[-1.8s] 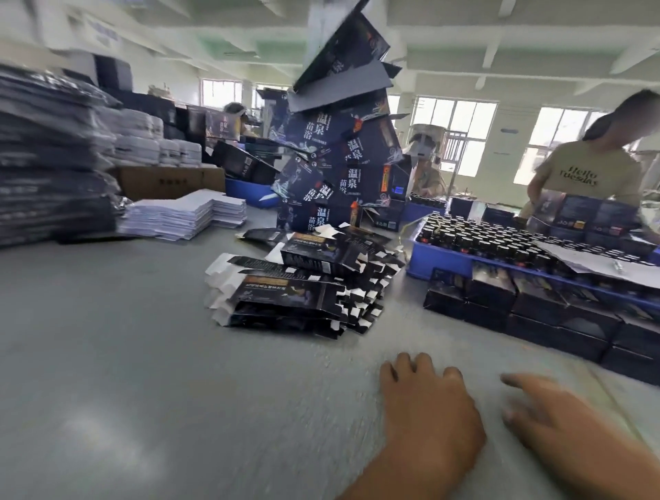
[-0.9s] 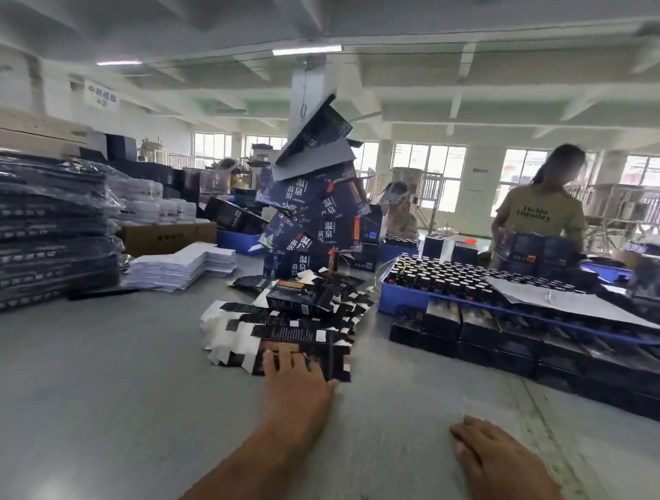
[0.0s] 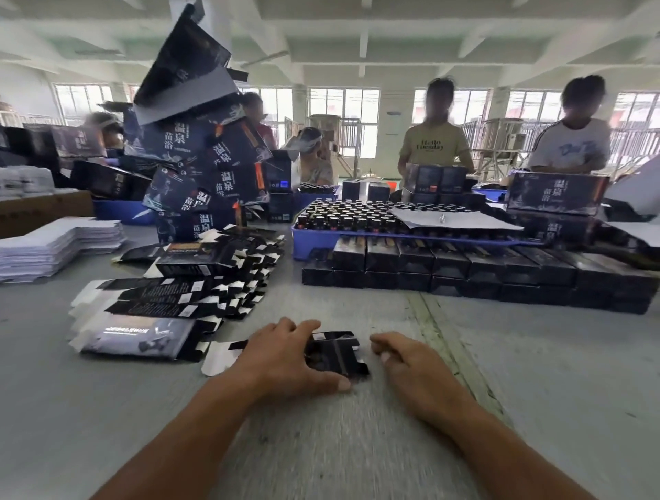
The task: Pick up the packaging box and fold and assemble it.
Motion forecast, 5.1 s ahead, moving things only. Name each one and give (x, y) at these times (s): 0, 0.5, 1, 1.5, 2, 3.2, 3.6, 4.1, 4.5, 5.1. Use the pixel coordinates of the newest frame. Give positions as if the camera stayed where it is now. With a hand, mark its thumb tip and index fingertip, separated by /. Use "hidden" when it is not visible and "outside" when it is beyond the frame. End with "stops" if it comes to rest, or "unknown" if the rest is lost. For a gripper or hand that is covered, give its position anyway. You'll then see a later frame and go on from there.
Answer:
black packaging box: (294, 357) (296, 360) (300, 352) (327, 334) (337, 330) (334, 324) (337, 326) (340, 329) (342, 325) (352, 332)
left hand: (351, 385)/(321, 319) (356, 385)/(327, 320) (359, 379)/(330, 310) (369, 375)/(350, 296) (373, 371)/(379, 302) (350, 358)/(359, 310) (358, 360)/(363, 311) (363, 364)/(370, 315) (365, 364)/(350, 278) (375, 379)/(366, 297)
right hand: (384, 346)/(367, 329) (387, 345)/(371, 328) (387, 340)/(372, 325) (383, 328)/(377, 323) (383, 320)/(374, 290) (353, 360)/(364, 296) (374, 342)/(368, 296) (368, 340)/(370, 301) (372, 344)/(364, 313) (377, 333)/(373, 319)

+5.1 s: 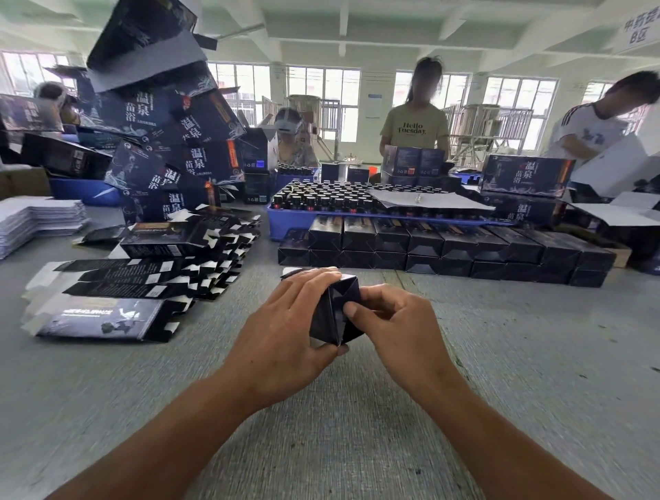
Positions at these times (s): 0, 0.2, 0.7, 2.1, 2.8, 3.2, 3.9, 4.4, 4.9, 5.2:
black packaging box: (324, 306) (326, 307) (328, 307) (336, 319) (333, 323) (333, 322) (335, 321) (334, 322) (327, 306) (296, 307)
left hand: (347, 352)/(338, 271) (349, 353)/(339, 270) (350, 348)/(340, 270) (323, 285)/(312, 242) (315, 276)/(325, 266) (317, 276)/(324, 265) (316, 266)/(308, 241) (314, 277)/(325, 261) (321, 301)/(308, 244) (283, 281)/(259, 263)
right hand: (349, 307)/(346, 293) (349, 305)/(349, 291) (322, 318)/(349, 267) (349, 291)/(368, 244) (365, 276)/(359, 258) (374, 265)/(358, 251) (368, 270)/(359, 256) (361, 281)/(349, 263) (336, 311)/(357, 249) (321, 364)/(311, 293)

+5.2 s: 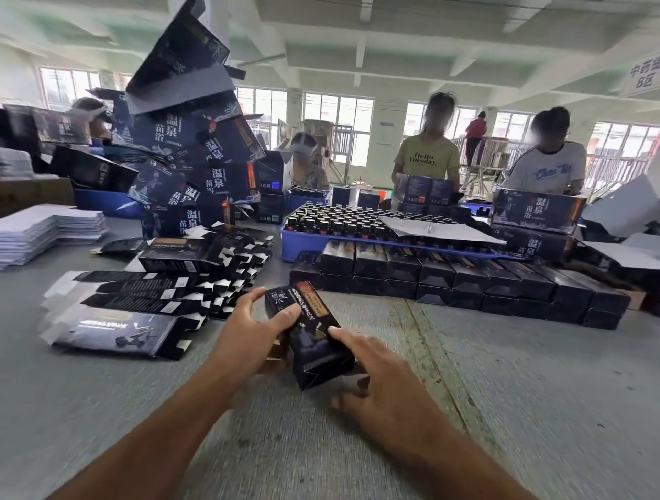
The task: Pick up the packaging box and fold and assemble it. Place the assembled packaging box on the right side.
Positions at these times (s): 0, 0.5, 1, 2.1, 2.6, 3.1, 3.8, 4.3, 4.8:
black packaging box: (309, 333) (319, 324) (298, 252) (308, 254) stops
black packaging box: (117, 332) (117, 332) (117, 332) (117, 332) (122, 332) (294, 374) (302, 371) (318, 339) (339, 346)
left hand: (299, 307)/(275, 287) (274, 303)/(270, 298) (278, 332)/(274, 331) (271, 340)/(269, 334) (202, 325)/(158, 337) (365, 394)/(344, 359) (348, 405)/(319, 332) (352, 381)/(327, 299) (370, 391)/(346, 308)
right hand: (332, 394)/(327, 321) (334, 366)/(337, 305) (298, 271)/(305, 238) (321, 371)/(337, 368) (331, 368)/(329, 344) (371, 359)/(354, 346) (389, 353)/(373, 337) (390, 342)/(386, 332) (395, 342)/(383, 331)

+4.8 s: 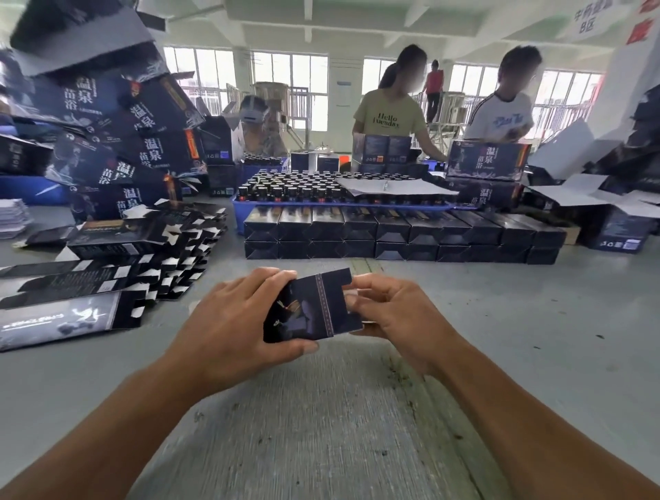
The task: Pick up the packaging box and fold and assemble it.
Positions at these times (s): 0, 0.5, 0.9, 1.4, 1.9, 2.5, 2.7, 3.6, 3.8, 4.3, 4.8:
black packaging box: (289, 308) (299, 301) (292, 297) (297, 297) (291, 296) (293, 297) (294, 295) (303, 302) (303, 301) (323, 273) (314, 315)
left hand: (320, 348)/(295, 270) (317, 336)/(330, 274) (304, 335)/(317, 282) (305, 331)/(321, 272) (291, 335)/(312, 276) (315, 336)/(320, 273) (315, 332)/(300, 243) (326, 346)/(313, 260) (326, 345)/(314, 259) (301, 312)/(289, 236) (306, 294)/(279, 243)
right hand: (346, 298)/(334, 288) (347, 290)/(335, 260) (340, 286)/(343, 245) (341, 286)/(327, 264) (330, 305)/(322, 267) (325, 304)/(335, 273) (332, 300)/(318, 267) (330, 296)/(329, 283) (330, 298)/(329, 285) (342, 309)/(356, 264) (331, 290)/(340, 259)

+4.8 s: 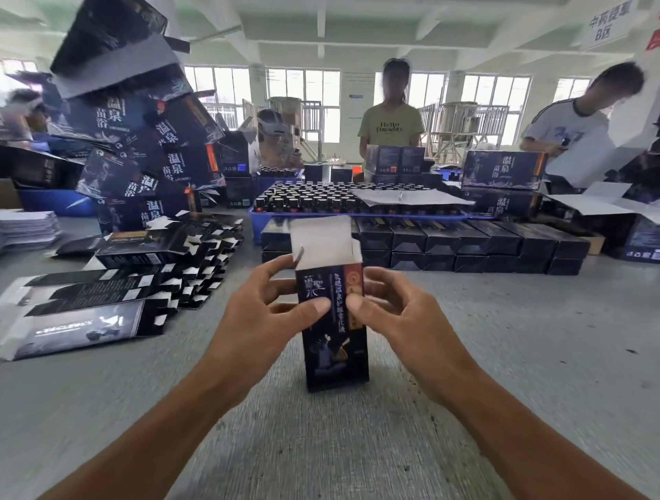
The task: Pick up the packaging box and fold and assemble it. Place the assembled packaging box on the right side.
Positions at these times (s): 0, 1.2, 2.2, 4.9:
left hand: (326, 304)/(299, 254) (309, 280)/(321, 269) (311, 287)/(327, 265) unknown
right hand: (350, 300)/(359, 270) (363, 288)/(361, 266) (370, 279)/(359, 266) unknown

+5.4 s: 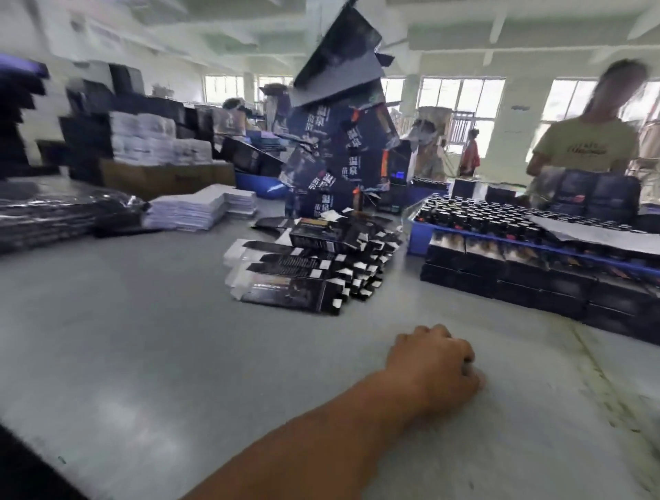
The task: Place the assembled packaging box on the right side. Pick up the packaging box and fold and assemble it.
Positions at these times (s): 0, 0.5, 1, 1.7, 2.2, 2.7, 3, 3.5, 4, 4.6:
black packaging box: (286, 292) hidden hidden (435, 363) (499, 371) (540, 370) (552, 364) (559, 357) (547, 357) (551, 359)

